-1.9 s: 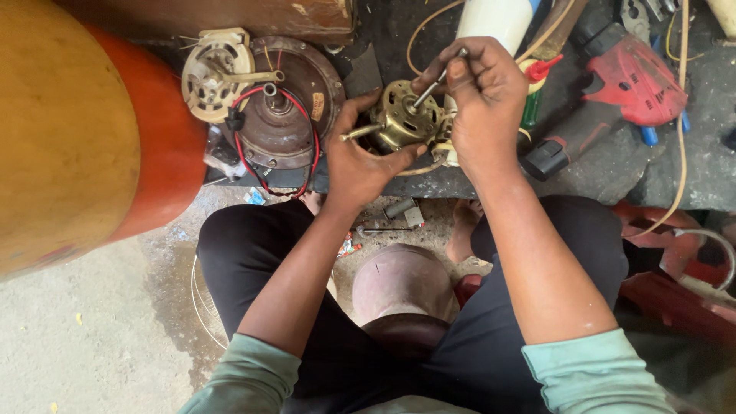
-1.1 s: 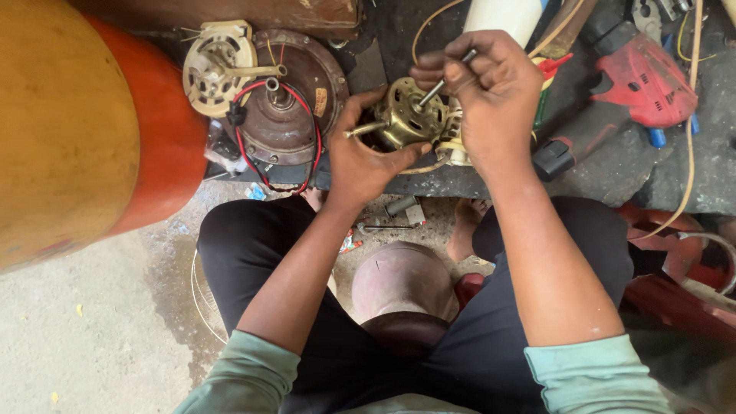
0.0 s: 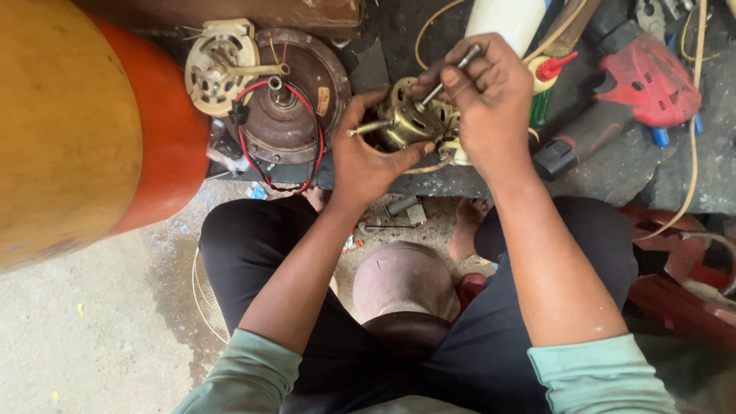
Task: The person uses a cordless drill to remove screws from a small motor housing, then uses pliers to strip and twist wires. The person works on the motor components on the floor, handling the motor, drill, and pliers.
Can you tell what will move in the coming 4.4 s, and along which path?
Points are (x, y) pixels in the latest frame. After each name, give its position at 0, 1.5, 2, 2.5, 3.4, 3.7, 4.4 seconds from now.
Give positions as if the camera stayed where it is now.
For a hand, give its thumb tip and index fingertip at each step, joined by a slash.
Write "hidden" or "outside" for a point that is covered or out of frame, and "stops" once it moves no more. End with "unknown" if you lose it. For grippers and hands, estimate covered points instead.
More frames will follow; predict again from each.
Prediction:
right hand: (446, 69)/(450, 59) (433, 58)/(452, 44) (435, 51)/(450, 29) (453, 33)/(450, 24) (451, 38)/(457, 41) (460, 37)/(454, 39) (449, 49)/(469, 49)

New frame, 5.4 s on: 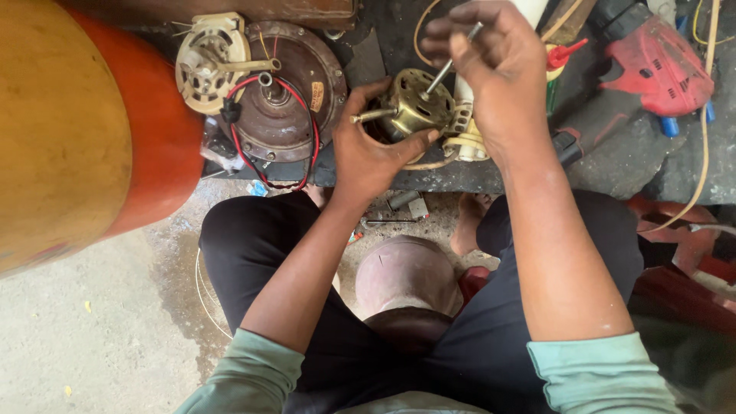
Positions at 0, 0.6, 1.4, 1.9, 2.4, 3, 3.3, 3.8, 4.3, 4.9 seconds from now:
brass fan motor with shaft and wires: (419, 103) (419, 102) (397, 101) (418, 112) (384, 155) (399, 136) (385, 155) (392, 147) (397, 156) (402, 140)
left hand: (434, 133)/(391, 83) (434, 132)/(391, 84) (407, 106)/(367, 89) (379, 150)/(367, 115) (297, 136)/(317, 140) (328, 186)/(337, 171) (356, 185)/(362, 183) (372, 164)/(359, 165) (398, 214)/(421, 182) (404, 180)/(415, 169)
right hand: (450, 44)/(460, 28) (446, 45)/(459, 32) (389, 147)/(404, 62) (420, 147)/(440, 91) (363, 234)/(377, 245) (366, 190)/(361, 170) (361, 247)/(360, 240) (453, 211)/(457, 195) (442, 200)/(441, 184) (444, 174)/(445, 165)

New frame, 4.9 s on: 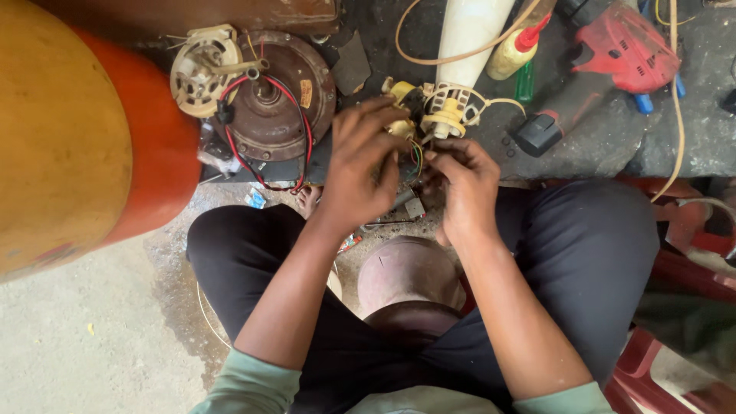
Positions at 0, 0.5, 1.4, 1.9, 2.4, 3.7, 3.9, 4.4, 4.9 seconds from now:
brass fan motor with shaft and wires: (391, 124) (367, 129) stops
left hand: (394, 158)/(403, 145) (425, 187)/(428, 161) (404, 203)/(421, 179) (406, 180)/(418, 170) (409, 180)/(416, 167) (411, 175)/(409, 134) stops
right hand: (434, 154)/(434, 146) (441, 175)/(438, 162) (432, 168)/(432, 153) (431, 184)/(431, 178) (422, 187)/(422, 176) (439, 183)/(445, 167) (426, 180)/(429, 168) (426, 183)/(432, 170) (435, 185)/(441, 171)

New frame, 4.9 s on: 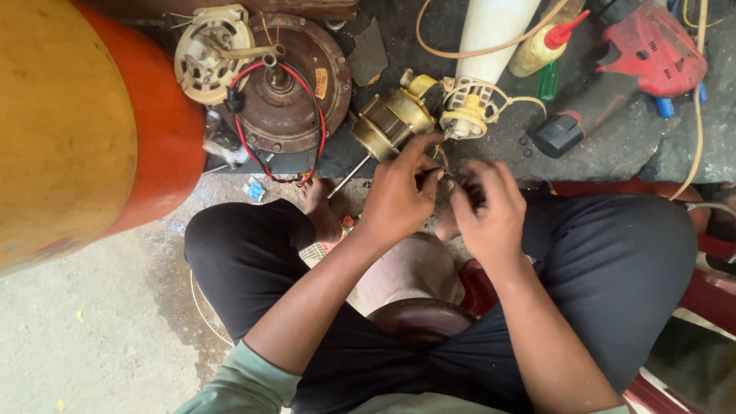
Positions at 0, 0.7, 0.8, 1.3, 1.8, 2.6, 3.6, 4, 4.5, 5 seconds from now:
blue-handled pliers: (665, 107) (665, 107) (665, 107) (665, 107) (665, 107) (665, 107) (665, 107) (665, 107) (690, 43) (691, 67)
left hand: (436, 176)/(439, 136) (412, 197)/(400, 181) (420, 198)/(407, 176) (415, 182)/(414, 184) (420, 173)/(435, 146) (393, 135)/(408, 118) (442, 152)/(450, 133) (440, 149)/(451, 123) (426, 132)/(415, 119) (422, 150)/(426, 130)
right hand: (461, 186)/(469, 173) (444, 180)/(454, 165) (437, 186)/(442, 170) (445, 176)/(450, 168) (434, 171)/(441, 160) (438, 181)/(435, 170) (482, 151)/(489, 150) (661, 106)/(695, 72) (621, 92)/(669, 47) (698, 92)/(685, 104)

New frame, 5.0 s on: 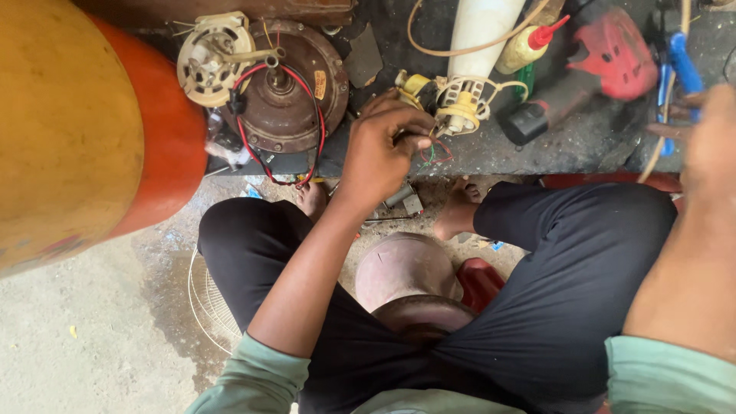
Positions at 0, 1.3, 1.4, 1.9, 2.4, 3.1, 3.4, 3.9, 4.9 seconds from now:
blue-handled pliers: (674, 58) (689, 98) (676, 183) (522, 214) (504, 201) (466, 163) (468, 161) (466, 163) (458, 164)
left hand: (427, 141)/(431, 121) (430, 131)/(434, 119) (433, 129)/(436, 119) (432, 133)/(435, 122) (434, 134)/(437, 122) (429, 138)/(437, 123) (427, 144)/(436, 126) (426, 150)/(433, 130) (456, 153)/(441, 143)
right hand: (682, 79)/(671, 92) (652, 153)/(644, 158) (694, 141)/(677, 154) (507, 252)/(520, 245) (516, 248)/(500, 218) (466, 208)/(472, 172) (474, 195)/(478, 170) (476, 193)/(479, 178) (455, 221)/(451, 201)

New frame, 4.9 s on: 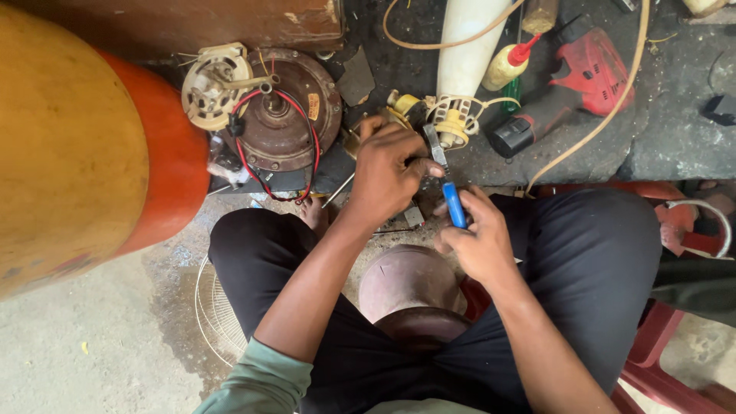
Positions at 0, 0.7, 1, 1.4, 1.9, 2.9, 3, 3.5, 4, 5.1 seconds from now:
blue-handled pliers: (445, 178) (492, 171) (470, 182) (449, 180) (443, 177) (455, 170) (467, 170) (482, 173) (440, 179) (444, 174)
left hand: (441, 168)/(426, 159) (434, 157)/(428, 149) (430, 158)/(425, 145) (420, 154)/(423, 145) (411, 162)/(419, 156) (440, 164)/(417, 159) (441, 162)/(417, 159) (418, 159)/(423, 148) (412, 153)/(413, 143) (439, 168)/(416, 157)
right hand: (446, 233)/(441, 213) (464, 220)/(469, 188) (452, 234)/(449, 201) (446, 227)/(450, 184) (449, 213)/(453, 195) (445, 227)/(448, 203) (449, 224)/(455, 200) (462, 234)/(461, 206) (440, 228)/(441, 185) (450, 232)/(442, 210)

